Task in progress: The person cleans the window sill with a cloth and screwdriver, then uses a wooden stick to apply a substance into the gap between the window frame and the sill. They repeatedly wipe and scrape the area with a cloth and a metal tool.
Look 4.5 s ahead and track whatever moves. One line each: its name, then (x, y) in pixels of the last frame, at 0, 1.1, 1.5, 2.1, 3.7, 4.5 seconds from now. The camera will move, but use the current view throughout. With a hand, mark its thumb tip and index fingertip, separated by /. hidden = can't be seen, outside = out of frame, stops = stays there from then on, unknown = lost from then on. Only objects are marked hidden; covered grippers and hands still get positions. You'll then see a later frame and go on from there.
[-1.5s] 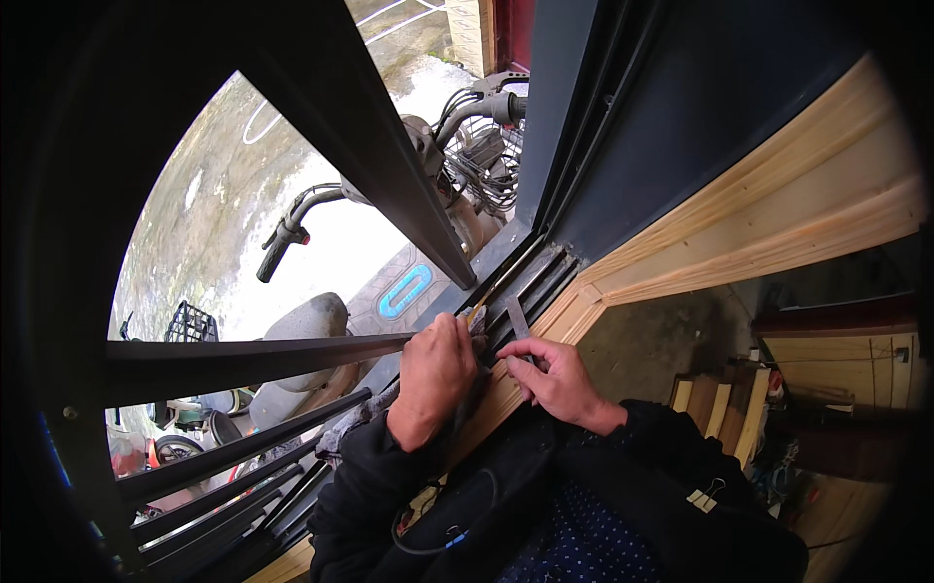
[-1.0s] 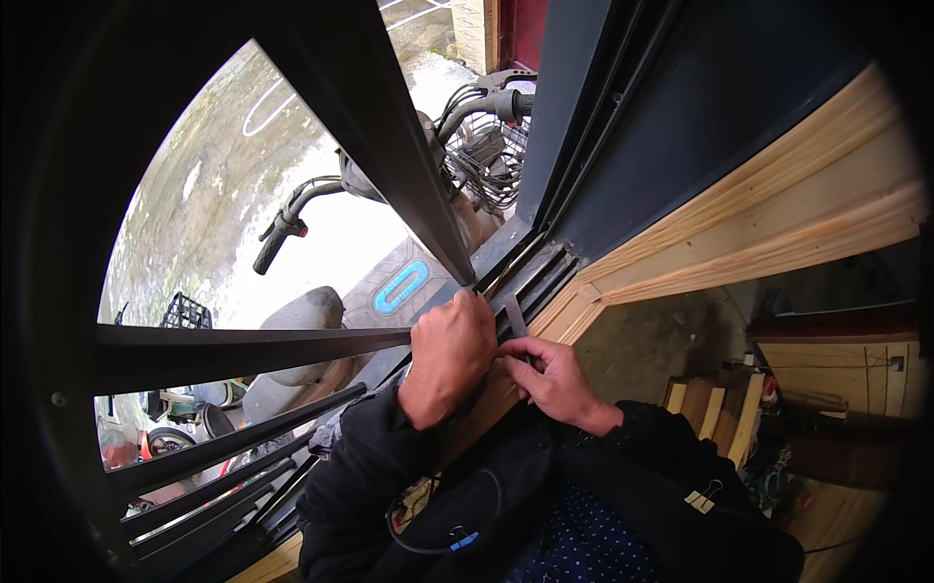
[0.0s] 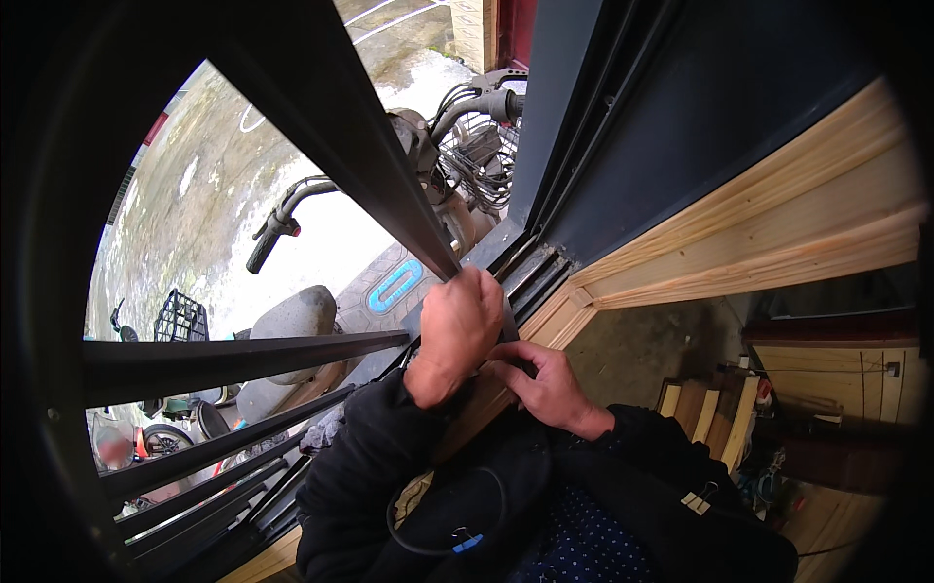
thin wooden stick: (511, 262) (504, 269) (503, 269) (498, 271) stops

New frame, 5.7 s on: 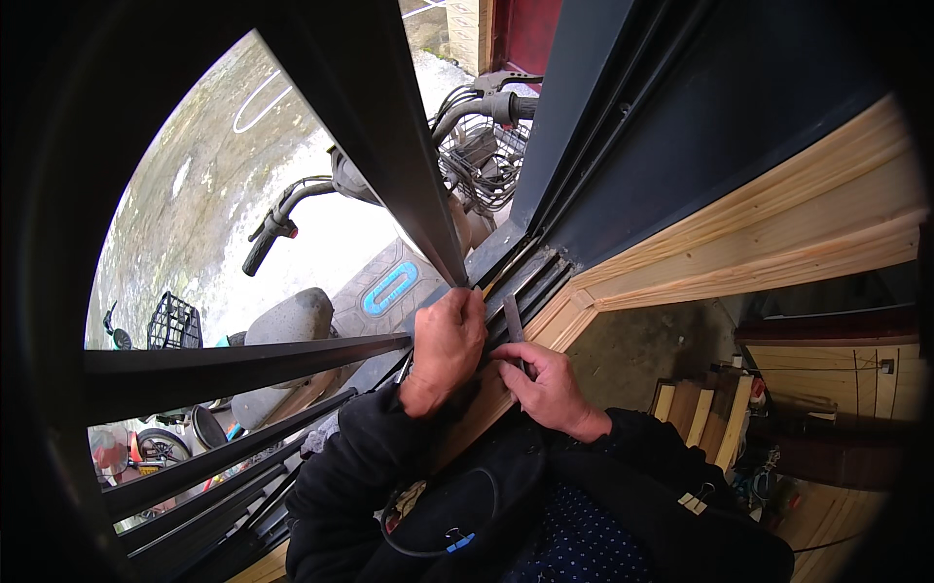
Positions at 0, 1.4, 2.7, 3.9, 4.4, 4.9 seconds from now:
thin wooden stick: (498, 277) (500, 277) (508, 271) (496, 291) (520, 274) (521, 279)
left hand: (479, 291)/(476, 312) (486, 305)/(480, 310) (485, 287)/(475, 305) (479, 319)/(466, 329) (508, 297)/(491, 308) (496, 298)/(482, 307)

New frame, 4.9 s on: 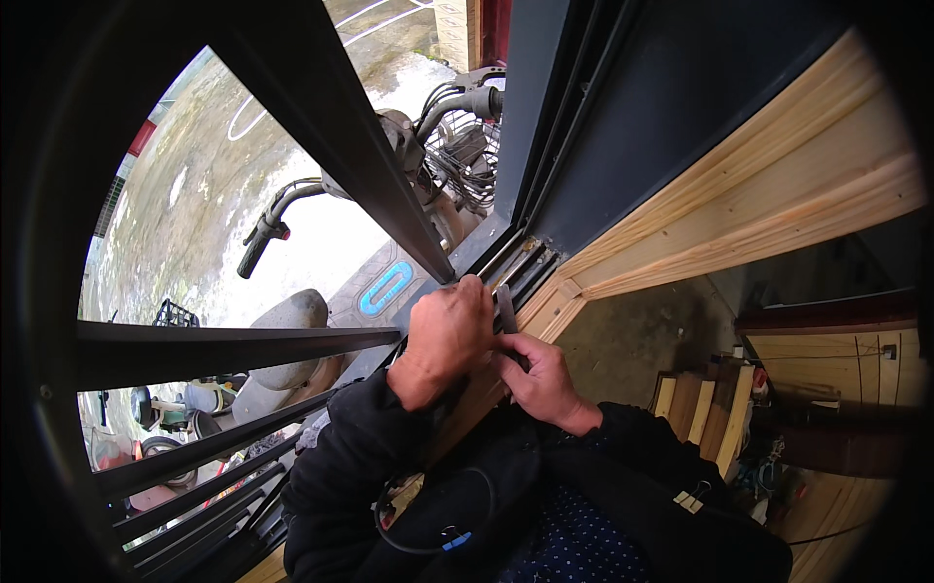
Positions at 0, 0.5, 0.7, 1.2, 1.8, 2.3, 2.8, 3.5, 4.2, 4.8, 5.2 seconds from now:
thin wooden stick: (508, 271) (507, 268) (503, 274) (500, 274) (497, 278) (534, 342) (499, 294) (520, 269) (508, 279) (510, 305) (500, 274)
flat metal scraper: (506, 313) (507, 313) (506, 313) (507, 313) (511, 316) (506, 386) (499, 378) (508, 374) stops
left hand: (484, 291)/(470, 301) (485, 283)/(477, 299) (481, 278)/(470, 304) (480, 279)/(473, 307) (467, 295)/(460, 314) (503, 370)/(496, 358) (469, 300)/(457, 317) (492, 281)/(487, 305) (478, 290)/(473, 319) (481, 318)/(466, 333) (467, 277)/(457, 297)
right hand: (495, 358)/(488, 345) (495, 358)/(488, 347) (495, 357)/(489, 346) (496, 356)/(488, 347) (497, 360)/(489, 348) (506, 418)/(496, 412) (504, 419)/(493, 411) (511, 415)/(503, 407) (508, 414)/(499, 406) (504, 415)/(495, 407) (513, 414)/(504, 408)

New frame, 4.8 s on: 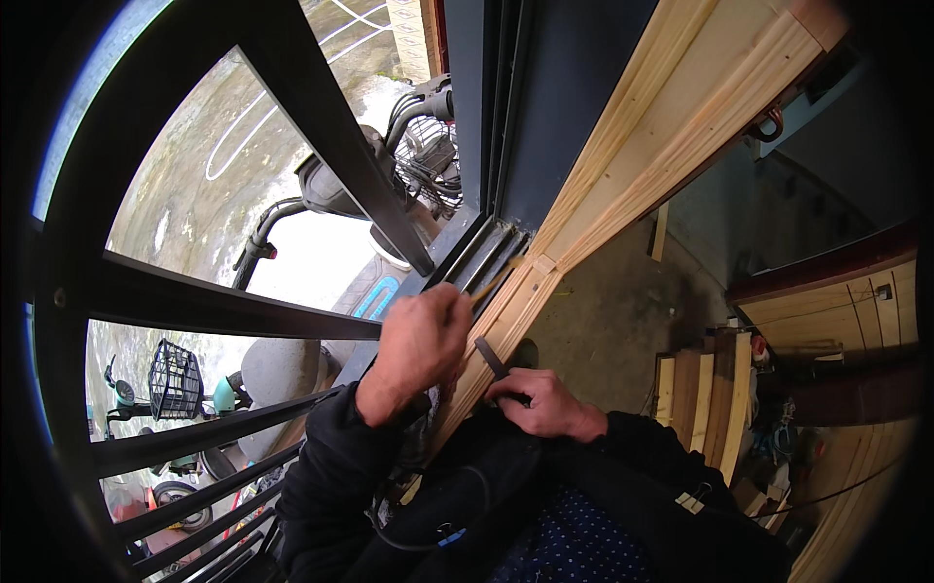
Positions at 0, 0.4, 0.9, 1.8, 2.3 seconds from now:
thin wooden stick: (489, 286) (477, 261) (485, 257) (478, 251) (545, 323)
left hand: (462, 301)/(450, 318) (445, 267)/(439, 288) (461, 265)/(449, 283) (451, 264)/(447, 296) (519, 337)/(498, 344)

